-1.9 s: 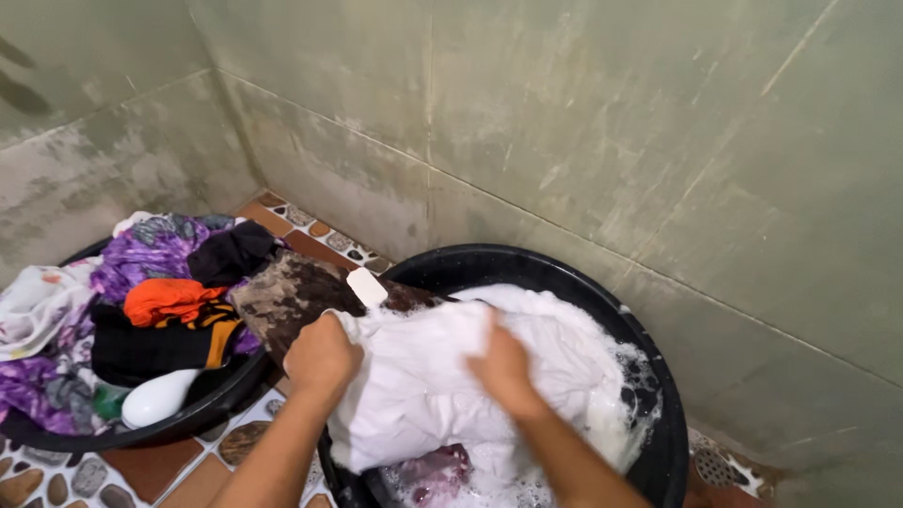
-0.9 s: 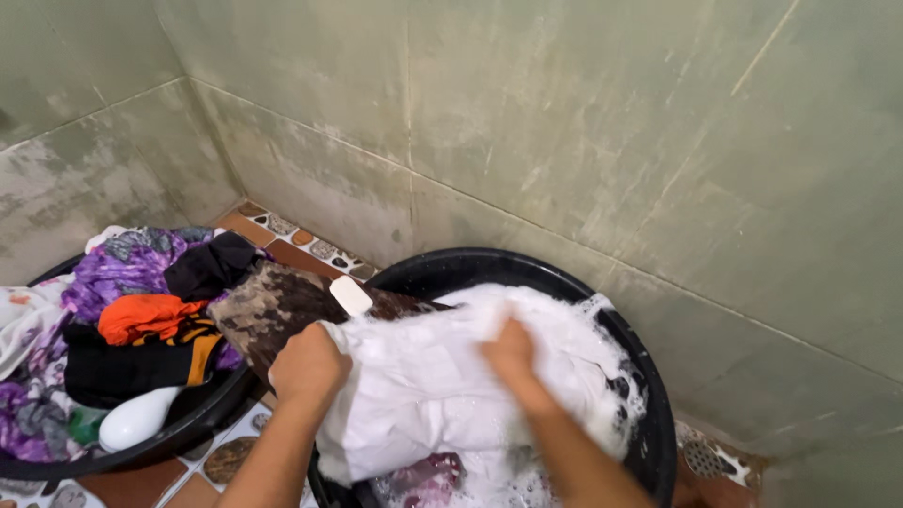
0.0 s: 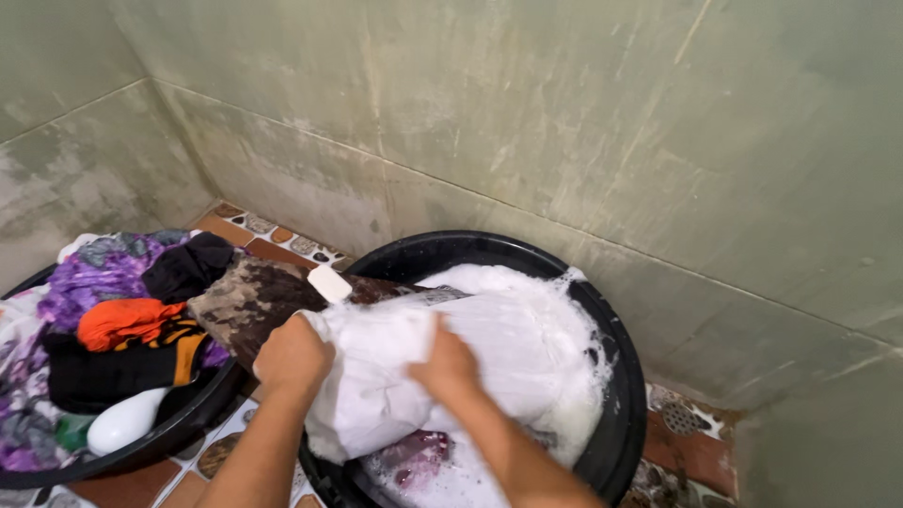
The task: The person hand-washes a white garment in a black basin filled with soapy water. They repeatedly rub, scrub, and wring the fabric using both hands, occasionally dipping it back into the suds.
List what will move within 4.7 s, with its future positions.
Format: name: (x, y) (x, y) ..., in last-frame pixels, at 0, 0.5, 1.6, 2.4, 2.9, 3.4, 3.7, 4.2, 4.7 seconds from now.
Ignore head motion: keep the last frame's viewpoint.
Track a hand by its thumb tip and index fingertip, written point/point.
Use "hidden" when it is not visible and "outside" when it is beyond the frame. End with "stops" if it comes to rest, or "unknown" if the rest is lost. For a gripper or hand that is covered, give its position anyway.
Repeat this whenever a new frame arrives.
white garment: (444, 360) (450, 357) (476, 373) (449, 356) (436, 364) (440, 363) (456, 355) (442, 357) (445, 360)
white scrub brush: (416, 341) hidden hidden (367, 311) (493, 311) (550, 307) (347, 318) (468, 338) (569, 360)
left hand: (323, 346)/(309, 334) (341, 381)/(306, 363) (372, 378)/(376, 338) (326, 346)/(313, 338) (313, 346)/(314, 335) (315, 348)/(315, 334) (326, 353)/(316, 341) (318, 340)/(319, 334) (316, 343)/(319, 335)
right hand: (408, 373)/(440, 318) (558, 364)/(557, 357) (641, 312)/(630, 308) (372, 340)/(396, 290) (474, 331)/(513, 300) (509, 345)/(542, 307) (362, 353)/(390, 303) (445, 361)/(485, 323) (544, 382)/(595, 345)

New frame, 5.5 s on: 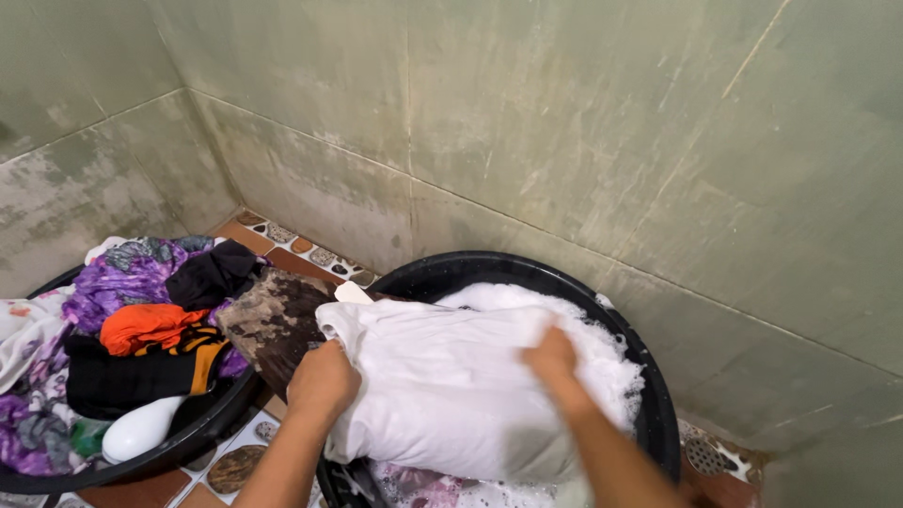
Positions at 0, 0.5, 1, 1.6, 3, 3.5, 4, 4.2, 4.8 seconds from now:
white garment: (459, 388) (459, 393) (478, 386) (489, 390) (453, 366) (463, 369) (456, 370) (460, 370) (467, 372)
white scrub brush: (531, 333) (576, 376) hidden hidden (477, 322) (578, 339) (486, 339) (562, 329) (586, 367)
left hand: (340, 364)/(341, 355) (336, 371)/(333, 361) (388, 428)/(368, 402) (424, 373)/(428, 359) (364, 369)/(333, 354) (347, 366)/(339, 358) stops
right hand: (495, 359)/(532, 326) (555, 396)/(601, 359) (580, 405)/(582, 406) (569, 403)/(566, 402) (471, 353)/(497, 319) (562, 361)/(598, 321) (477, 363)/(504, 311) (548, 350)/(581, 313) (559, 391)/(607, 351)

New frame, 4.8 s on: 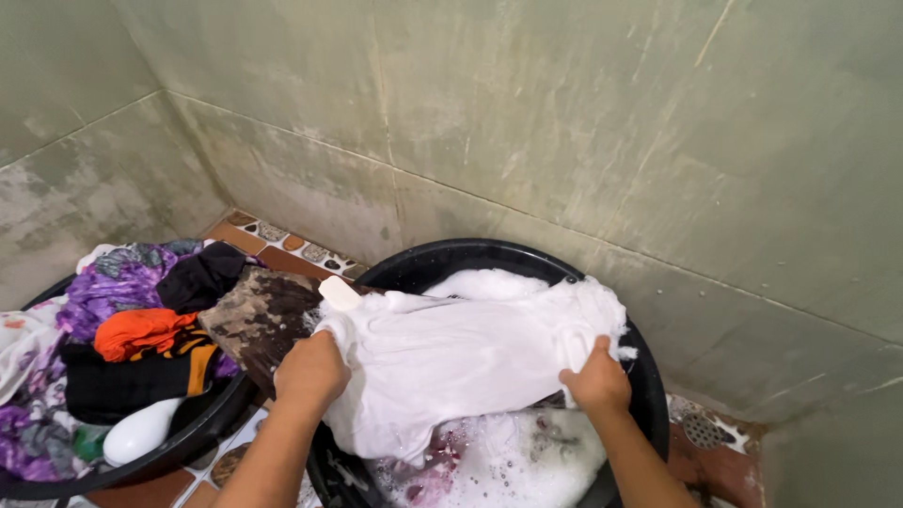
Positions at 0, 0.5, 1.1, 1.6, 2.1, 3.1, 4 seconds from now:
white garment: (459, 360) (460, 357) (466, 347) (472, 348) (462, 357) (472, 351) (485, 396)
white scrub brush: (578, 350) (487, 360) (411, 338) (412, 329) (555, 323) hidden (632, 455)
left hand: (335, 360)/(330, 350) (337, 362)/(331, 353) (333, 363)/(335, 354) (334, 359)/(337, 354) (337, 360)/(338, 350) (382, 373)/(364, 356) (434, 352)/(466, 361)
right hand: (553, 374)/(599, 334) (465, 385)/(508, 324) (407, 364)/(432, 302) (409, 359)/(439, 296) (536, 351)/(578, 308) (563, 405)/(598, 359) (465, 400)/(459, 400)

